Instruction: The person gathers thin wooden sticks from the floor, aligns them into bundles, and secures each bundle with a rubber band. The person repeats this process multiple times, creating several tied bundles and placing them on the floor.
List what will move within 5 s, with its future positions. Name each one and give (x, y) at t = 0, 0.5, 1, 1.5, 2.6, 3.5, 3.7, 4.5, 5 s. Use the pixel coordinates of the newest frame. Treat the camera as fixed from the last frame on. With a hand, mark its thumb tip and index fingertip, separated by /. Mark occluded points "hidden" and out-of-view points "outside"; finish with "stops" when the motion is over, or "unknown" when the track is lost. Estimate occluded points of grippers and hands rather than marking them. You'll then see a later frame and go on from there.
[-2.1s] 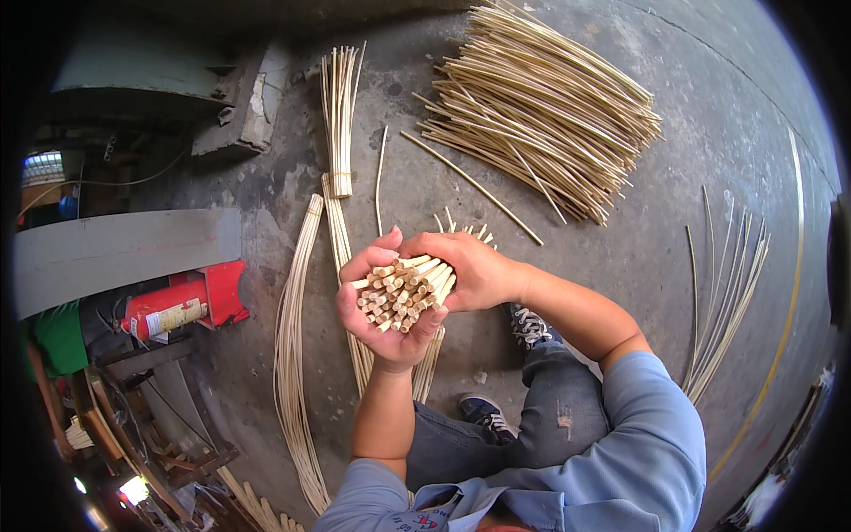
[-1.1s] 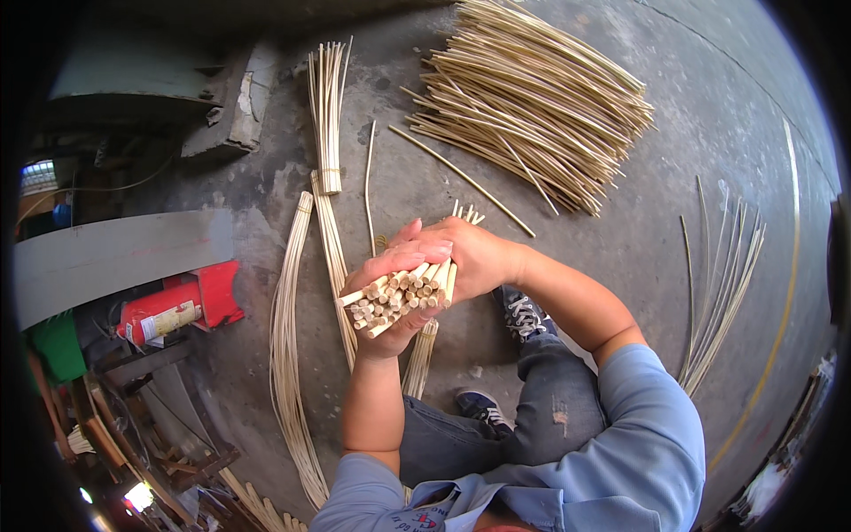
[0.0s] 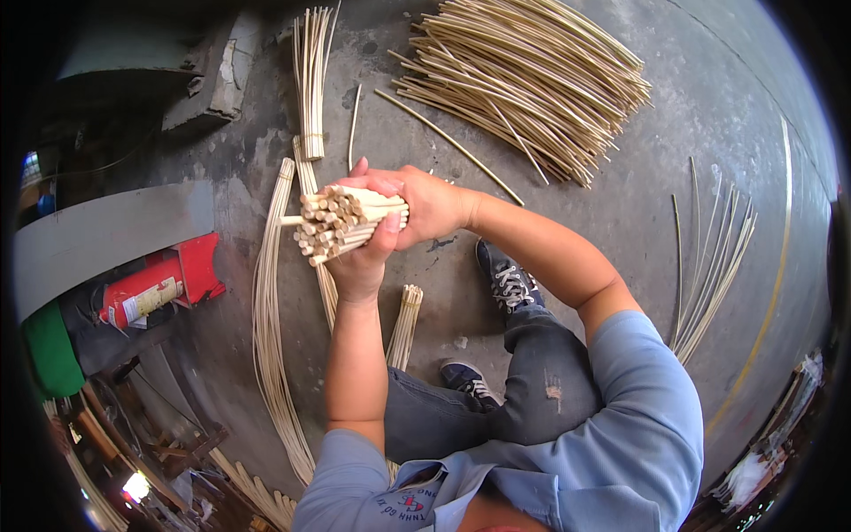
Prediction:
bundle of short wooden sticks: (366, 219) (379, 231) (521, 281) (494, 223) (531, 178) (494, 276) (496, 278) (468, 274) (521, 253)
left hand: (401, 217)/(373, 184) (384, 227)/(365, 200) (479, 240)/(481, 236) (416, 188)/(423, 174) (456, 202)/(480, 201) (464, 251)/(446, 218) (466, 269)/(452, 211) (468, 258)/(444, 237) (368, 214)/(360, 217)
right hand: (383, 247)/(351, 204) (414, 257)/(382, 214) (500, 297)/(488, 274) (448, 233)/(444, 211) (479, 251)/(480, 233) (482, 297)/(472, 283) (495, 306)/(484, 296) (474, 303)/(455, 264) (514, 285)/(509, 243)

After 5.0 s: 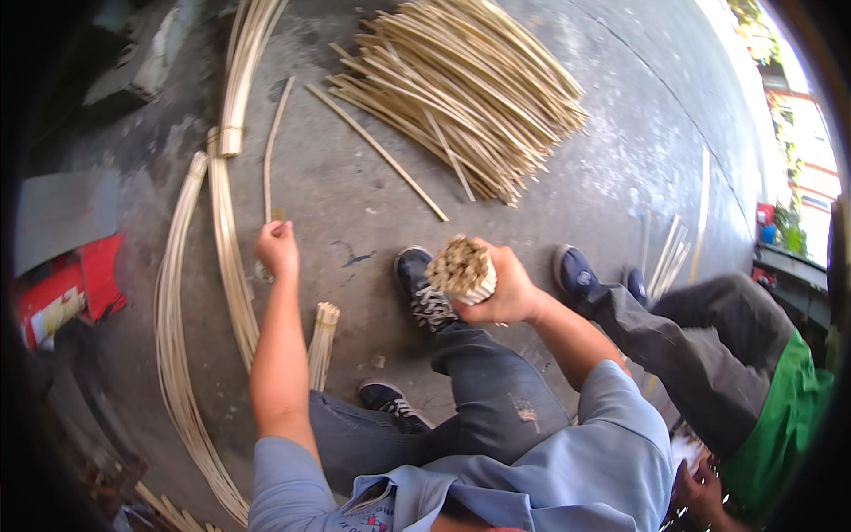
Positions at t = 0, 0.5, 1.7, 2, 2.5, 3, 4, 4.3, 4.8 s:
bundle of short wooden sticks: (465, 273) (502, 278) (454, 271) (461, 276) (464, 272) (479, 258) (465, 236) (447, 254) (471, 273)
yellow rubber band: (278, 215) (293, 216) (342, 245) (393, 274) (422, 277) (429, 266) (384, 260) (397, 253) (409, 264)
left hand: (293, 219)/(284, 221) (300, 217)/(296, 222) (341, 256)/(336, 209) (399, 310)/(386, 209) (424, 308)/(400, 221) (412, 302)/(400, 309) (323, 249)/(339, 191) (391, 274)/(395, 202) (428, 284)/(429, 264)
right hand: (457, 305)/(454, 262) (477, 311)/(483, 269) (433, 290)/(426, 255) (432, 294)/(424, 261) (432, 291)/(428, 256) (453, 260)/(451, 217) (451, 268)/(449, 229) (436, 282)/(428, 241) (422, 293)/(419, 259)

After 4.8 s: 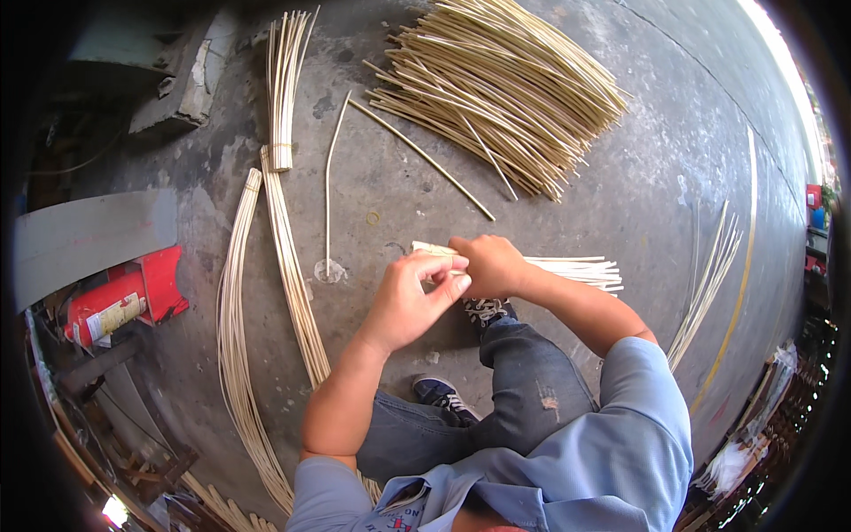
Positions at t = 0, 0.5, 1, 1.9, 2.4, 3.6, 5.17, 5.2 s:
bundle of short wooden sticks: (508, 269) (491, 296) (500, 264) (476, 236) (493, 269) (319, 65) (356, 62) (356, 62)
yellow rubber band: (433, 262) (410, 298) (437, 274) (412, 255) (421, 260) hidden hidden hidden
left hand: (461, 280)/(461, 262) (384, 228)/(409, 241) (434, 323)/(422, 331) (371, 252)/(378, 209) (429, 256)/(414, 226) (334, 166)/(321, 175) outside outside
right hand: (461, 291)/(456, 258) (463, 331)/(442, 304) (474, 272)/(465, 243) (464, 263)/(463, 228) (459, 288)/(454, 256) (445, 230)/(444, 205) (552, 400)/(570, 396) (541, 407)/(560, 403)

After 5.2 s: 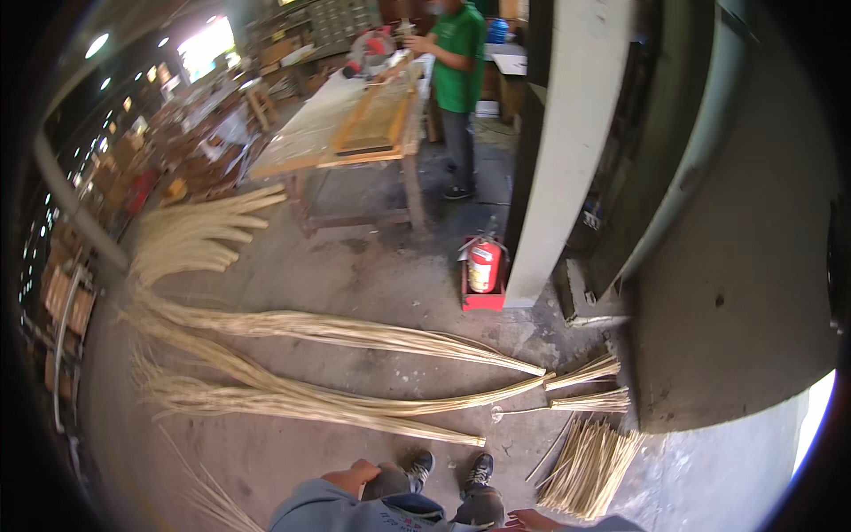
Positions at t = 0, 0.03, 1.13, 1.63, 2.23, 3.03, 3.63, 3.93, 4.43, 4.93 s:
left hand: (387, 470)/(379, 476) (377, 473)/(371, 479) (214, 364)/(218, 367) (207, 302)/(209, 306) (181, 209)/(183, 211) (158, 247)/(161, 251) (133, 255)/(134, 255) (126, 260)/(127, 261) (109, 261)/(110, 262) (106, 264)/(107, 265)
right hand: (507, 499)/(506, 505) (508, 496)/(507, 502) (339, 336)/(345, 341) (248, 221)/(252, 225) (231, 193)/(235, 197) (198, 204)/(200, 205) (165, 214)/(168, 215) (133, 226)/(136, 228) (139, 223)/(141, 223) (115, 232)/(116, 233)

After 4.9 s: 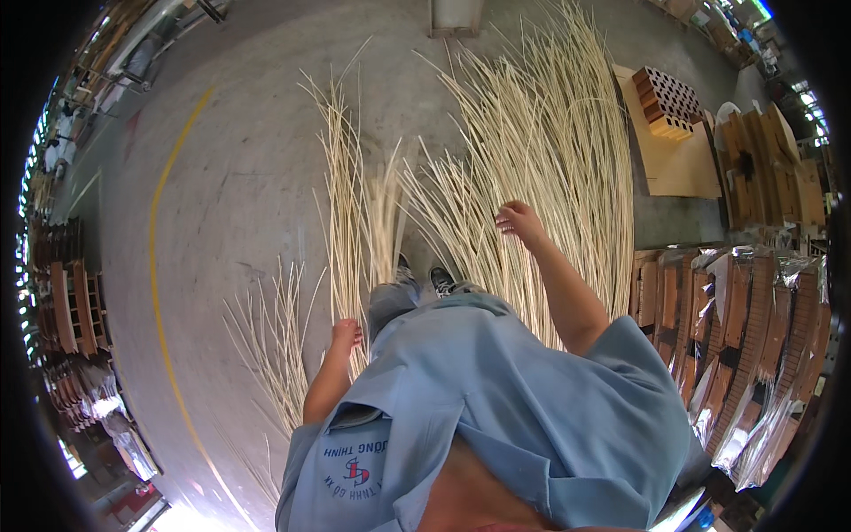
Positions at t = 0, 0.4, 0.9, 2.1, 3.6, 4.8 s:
yellow rubber band: hidden hidden hidden hidden (380, 122) (371, 146)
left hand: (361, 313)/(365, 314) (321, 265)/(323, 266) (279, 201)/(279, 206) (307, 37)/(302, 39) (386, 79)/(384, 79) (372, 85)/(369, 83)
right hand: (500, 209)/(498, 210) (461, 223)/(464, 228) (442, 202)/(444, 208) (366, 134)/(365, 137) (405, 140)/(406, 140) (370, 148)/(368, 151)

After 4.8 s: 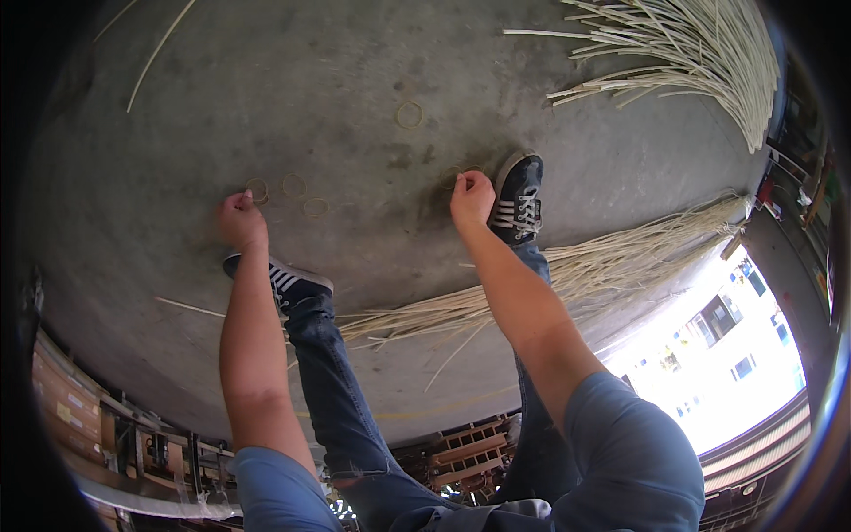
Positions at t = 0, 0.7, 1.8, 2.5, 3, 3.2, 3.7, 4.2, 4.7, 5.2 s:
yellow rubber band: (255, 192) (252, 217) (270, 216) (298, 185) (251, 239) (197, 349) hidden hidden (76, 127) (90, 109)
yellow rubber band: (250, 198) (251, 217) hidden hidden hidden hidden hidden hidden hidden hidden
yellow rubber band: (314, 207) (314, 207) (272, 215) hidden hidden hidden hidden hidden hidden hidden
yellow rubber band: (463, 174) (474, 164) (467, 84) (445, 93) (337, 246) (186, 296) hidden hidden hidden hidden
yellow rubber band: hidden (477, 164) (469, 85) (447, 93) hidden hidden hidden hidden hidden hidden
yellow rubber band: (408, 114) (408, 114) (408, 114) (408, 114) (350, 247) hidden hidden hidden hidden hidden
left hand: (248, 186)/(242, 194) (249, 210)/(248, 204) (263, 213)/(262, 211) (294, 174)/(288, 180) (258, 250)/(253, 248) (209, 342)/(202, 329) unknown
right hand: (458, 173)/(462, 177) (463, 171)/(468, 176) (491, 83)/(478, 84) (418, 115)/(426, 112) (335, 207)/(332, 193) (223, 361)/(199, 304) unknown

